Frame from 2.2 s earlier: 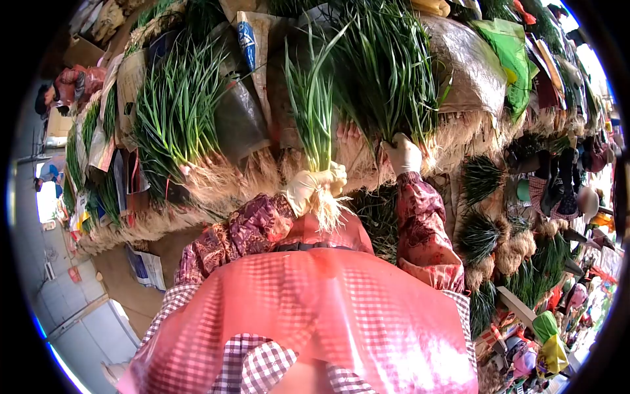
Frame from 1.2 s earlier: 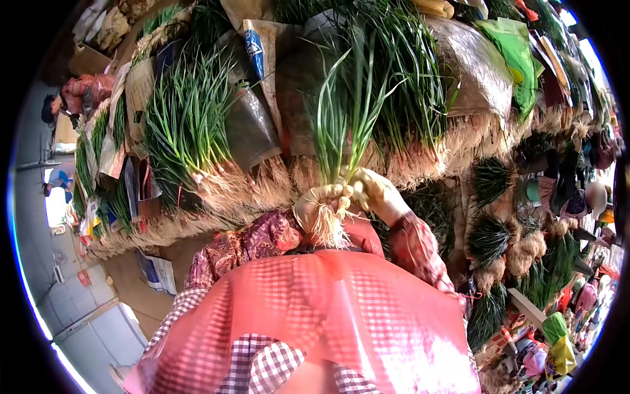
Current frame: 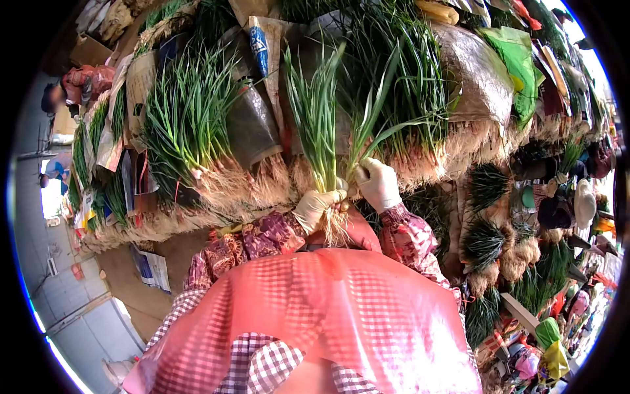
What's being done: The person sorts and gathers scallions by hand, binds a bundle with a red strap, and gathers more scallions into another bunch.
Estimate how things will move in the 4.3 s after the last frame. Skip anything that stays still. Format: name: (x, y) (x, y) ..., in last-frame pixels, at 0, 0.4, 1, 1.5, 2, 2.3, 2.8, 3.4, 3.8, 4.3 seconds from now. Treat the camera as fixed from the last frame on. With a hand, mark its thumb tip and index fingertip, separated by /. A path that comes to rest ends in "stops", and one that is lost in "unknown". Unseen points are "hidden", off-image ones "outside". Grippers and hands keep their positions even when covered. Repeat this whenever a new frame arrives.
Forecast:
left hand: (343, 191)/(343, 185) (340, 193)/(345, 188) (338, 174)/(342, 170) (345, 186)/(350, 179) (342, 191)/(348, 185) (338, 192)/(347, 182) (344, 188)/(350, 184) (340, 183)/(346, 184) (337, 179)/(341, 174) (326, 189)/(337, 186)
right hand: (355, 168)/(361, 165) (377, 171)/(372, 175) (391, 139)/(395, 140) (382, 178)/(380, 178) (370, 170)/(369, 172) (385, 177)/(386, 180) (362, 153)/(366, 160) (344, 160)/(347, 162) (360, 157)/(354, 161) (345, 169)/(339, 170)

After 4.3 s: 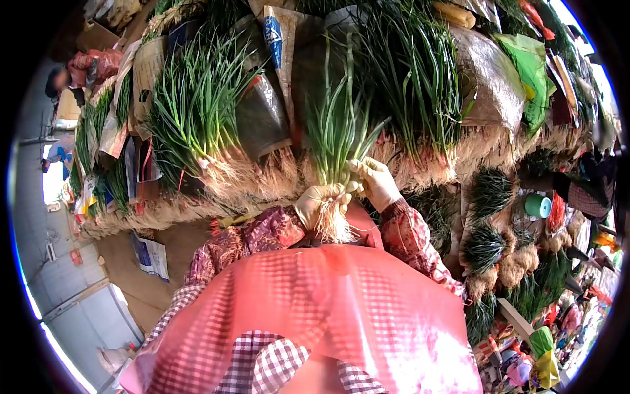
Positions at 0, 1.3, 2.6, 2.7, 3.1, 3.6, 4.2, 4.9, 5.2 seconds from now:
small bunch of scallions: (334, 150) (349, 133) (342, 140) (345, 141) (334, 143) (330, 146) (319, 151) (304, 138) (304, 142)
left hand: (339, 186)/(349, 183) (368, 186)/(371, 180) (360, 179)/(363, 175) (357, 184)/(360, 177) (336, 184)/(349, 172) (339, 191)/(348, 190) (325, 188)/(337, 185) (324, 179)/(325, 172) (320, 180)/(329, 170)
right hand: (359, 166)/(353, 167) (394, 151)/(377, 137) (363, 157)/(363, 156) (371, 156)/(369, 154) (394, 209)/(395, 208) (353, 155)/(354, 158) (375, 166)/(369, 165) (326, 160)/(326, 156) (343, 147)/(340, 153)

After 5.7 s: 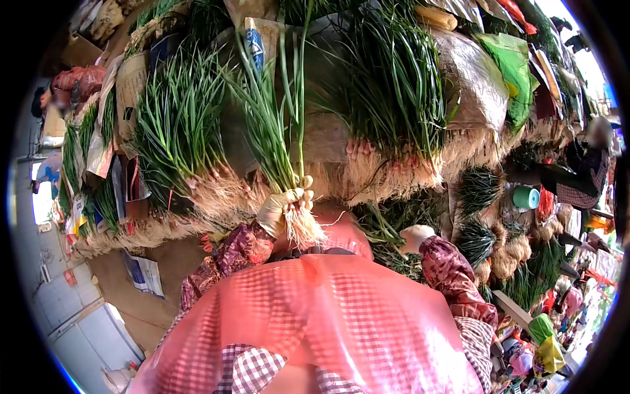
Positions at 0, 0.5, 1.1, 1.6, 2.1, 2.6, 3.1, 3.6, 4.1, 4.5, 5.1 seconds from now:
small bunch of scallions: (277, 153) (321, 152) (312, 156) (309, 156) (279, 157) (280, 163) (232, 165) (85, 133) (160, 153) hidden hidden
left hand: (299, 191)/(308, 179) (337, 197)/(343, 189) (323, 190)/(331, 182) (318, 194)/(327, 185) (280, 195)/(291, 183) (271, 203)/(278, 201) (228, 229)/(239, 223) (106, 168)/(115, 135) (174, 182)/(172, 168) (164, 207)/(168, 207) (150, 199)/(153, 195)
right hand: (395, 235)/(401, 232) (349, 196)/(354, 193) (338, 186)/(334, 173) (354, 172)/(351, 168) (395, 239)/(396, 238) (306, 149)/(312, 143) (360, 165)/(362, 165) (354, 226)/(359, 224) (246, 170)/(249, 165) (220, 147)/(222, 148) (243, 104)/(244, 98)

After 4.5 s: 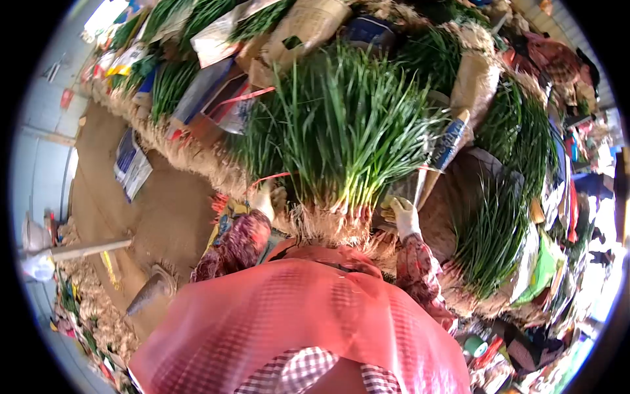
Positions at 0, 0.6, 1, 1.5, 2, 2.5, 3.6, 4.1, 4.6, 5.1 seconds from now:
large bundle of scallions: (345, 153) (345, 153) (345, 153) (352, 142) (361, 144) (359, 145) (354, 145) (358, 149) (357, 151) (361, 148)
red strap: (271, 178) (273, 168) (292, 171) (376, 150) (375, 175) (380, 175) (370, 181) (378, 176) (368, 193) (377, 191)
left hand: (272, 181)/(275, 184) (268, 162)/(273, 160) (285, 169)/(284, 170) (369, 170)/(370, 160) (369, 177)/(370, 177) (369, 182)/(372, 178) (368, 185)/(370, 185) (371, 183)/(370, 182) (368, 192)/(371, 191) (363, 181)/(363, 186)
right hand: (391, 199)/(387, 197) (419, 176)/(421, 169) (412, 204)/(412, 206) (370, 162)/(368, 162) (383, 180)/(385, 163) (386, 182)/(388, 168) (362, 189)/(363, 187) (381, 185)/(381, 184) (373, 198)/(369, 182) (391, 213)/(391, 216)

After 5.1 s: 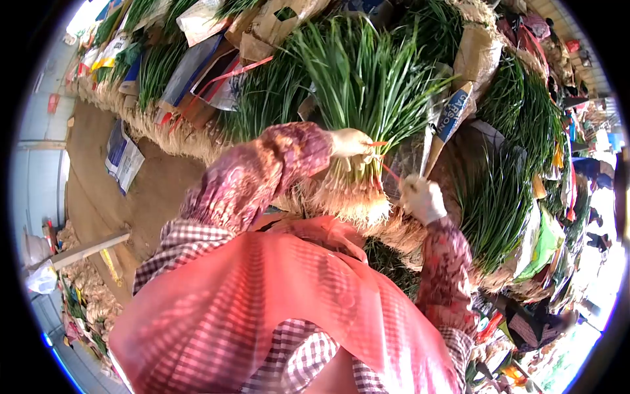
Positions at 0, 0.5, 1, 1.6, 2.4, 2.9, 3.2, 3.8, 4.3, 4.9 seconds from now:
large bundle of scallions: (362, 118) (362, 116) (361, 107) (359, 112) (356, 106) (359, 109) (360, 107) (366, 116) stops
red strap: (384, 163) (390, 141) (400, 136) (400, 133) (399, 132) (395, 131) (395, 154) (378, 141) (379, 155) (356, 151)
right hand: (400, 185)/(399, 188) (332, 169)/(333, 163) (369, 143)/(375, 155) (363, 146)/(374, 152) (363, 155)/(368, 152) (365, 163)/(359, 156) (389, 167)/(390, 159) (382, 166)/(382, 160) (387, 154)/(381, 153) (372, 145)/(366, 142)

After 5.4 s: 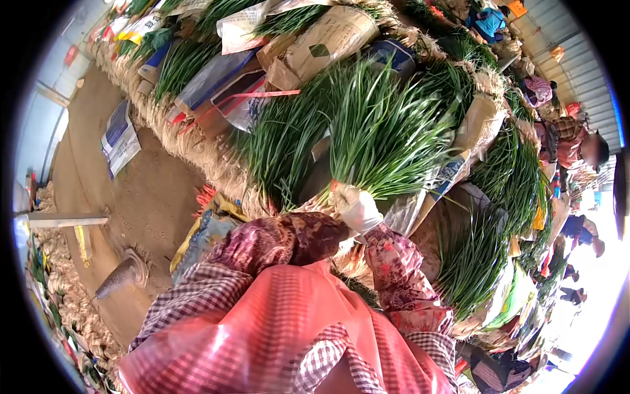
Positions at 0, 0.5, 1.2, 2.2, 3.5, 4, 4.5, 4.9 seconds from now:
large bundle of scallions: (372, 158) (368, 156) (355, 158) (350, 147) (233, 74) (243, 74) stops
red strap: (336, 185) (330, 162) (318, 150) (327, 193) (260, 99) (362, 165) (358, 152) (358, 152)
left hand: (375, 229)/(377, 226) (341, 213)/(329, 184) (318, 192)/(303, 162) (313, 191)/(298, 164) (229, 105)/(213, 91) (300, 160)/(300, 158) (322, 165)/(329, 135) (439, 300)/(444, 294)
right hand: (337, 192)/(335, 192) (329, 168)/(327, 166) (319, 175)/(314, 182) (343, 212)/(336, 212) (268, 90)/(274, 91) (415, 175)/(417, 167) (390, 307)/(389, 305) (460, 319)/(461, 320)

